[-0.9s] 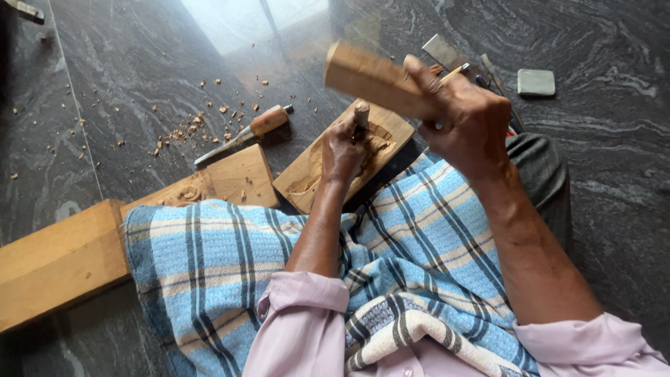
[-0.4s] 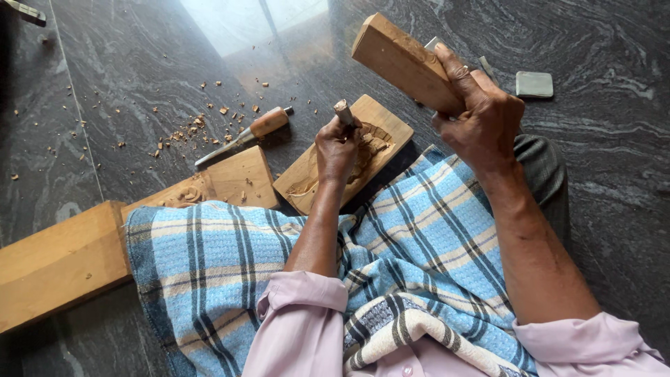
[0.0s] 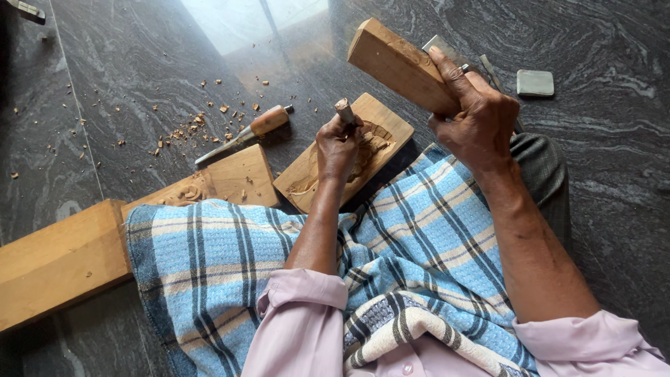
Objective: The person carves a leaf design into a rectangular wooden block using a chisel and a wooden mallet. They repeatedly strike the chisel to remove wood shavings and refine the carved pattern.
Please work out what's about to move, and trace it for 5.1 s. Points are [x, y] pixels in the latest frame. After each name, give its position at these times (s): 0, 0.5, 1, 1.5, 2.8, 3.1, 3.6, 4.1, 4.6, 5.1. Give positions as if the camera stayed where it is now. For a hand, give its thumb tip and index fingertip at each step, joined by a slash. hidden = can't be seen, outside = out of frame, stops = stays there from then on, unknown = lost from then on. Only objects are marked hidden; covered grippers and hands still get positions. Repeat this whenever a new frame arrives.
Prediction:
wooden block mallet: [406, 68] [405, 68] [415, 120] [449, 105] [427, 94] [465, 90] [466, 92] [462, 92] [454, 64] [457, 83]
slim carving chisel: [347, 117] [355, 117] [380, 134] [334, 118] [388, 116] [360, 113] [353, 92] [362, 92] [388, 99] [349, 85]
left hand: [358, 128]/[361, 123] [363, 126]/[365, 125] [375, 136]/[383, 132] [346, 121]/[346, 120] [368, 124]/[379, 117] [357, 109]/[362, 105] [364, 107]/[359, 107] [368, 109]/[367, 100] [373, 112]/[381, 106] [346, 96]/[349, 99]
right hand: [435, 105]/[437, 51] [438, 105]/[437, 51] [410, 173]/[452, 108] [428, 155]/[481, 100] [422, 148]/[447, 95] [440, 142]/[498, 86] [441, 141]/[490, 92] [439, 140]/[487, 90] [431, 120]/[474, 67] [442, 132]/[482, 88]

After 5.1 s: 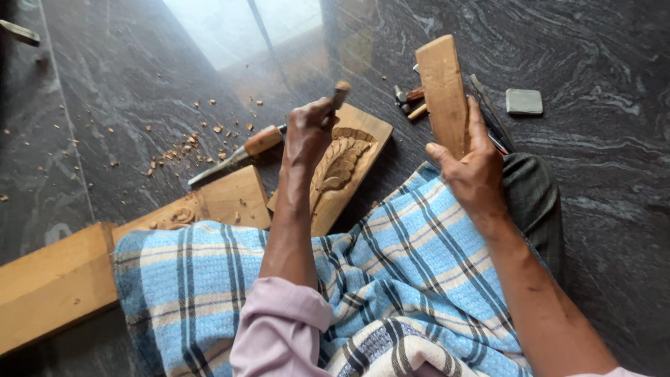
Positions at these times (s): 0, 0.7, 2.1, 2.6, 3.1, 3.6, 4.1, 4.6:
wooden block mallet: [446, 98] [435, 101] [451, 89] [423, 112] [421, 112] [419, 113] [426, 103] [413, 123]
slim carving chisel: [337, 99] [343, 107] [375, 115] [353, 112] [334, 106] [343, 108] [361, 119] [354, 120]
left hand: [334, 111]/[337, 114] [354, 125]/[353, 114] [358, 127]/[367, 125] [338, 117]/[347, 120] [349, 120]/[348, 121] [350, 125]/[350, 120] [355, 129]/[359, 124] [342, 119]/[351, 125]
right hand: [432, 149]/[471, 104] [423, 147]/[463, 100] [431, 139]/[481, 91] [410, 152]/[452, 97] [412, 156]/[449, 108] [412, 158]/[447, 109] [414, 152]/[463, 99] [410, 170]/[441, 111]

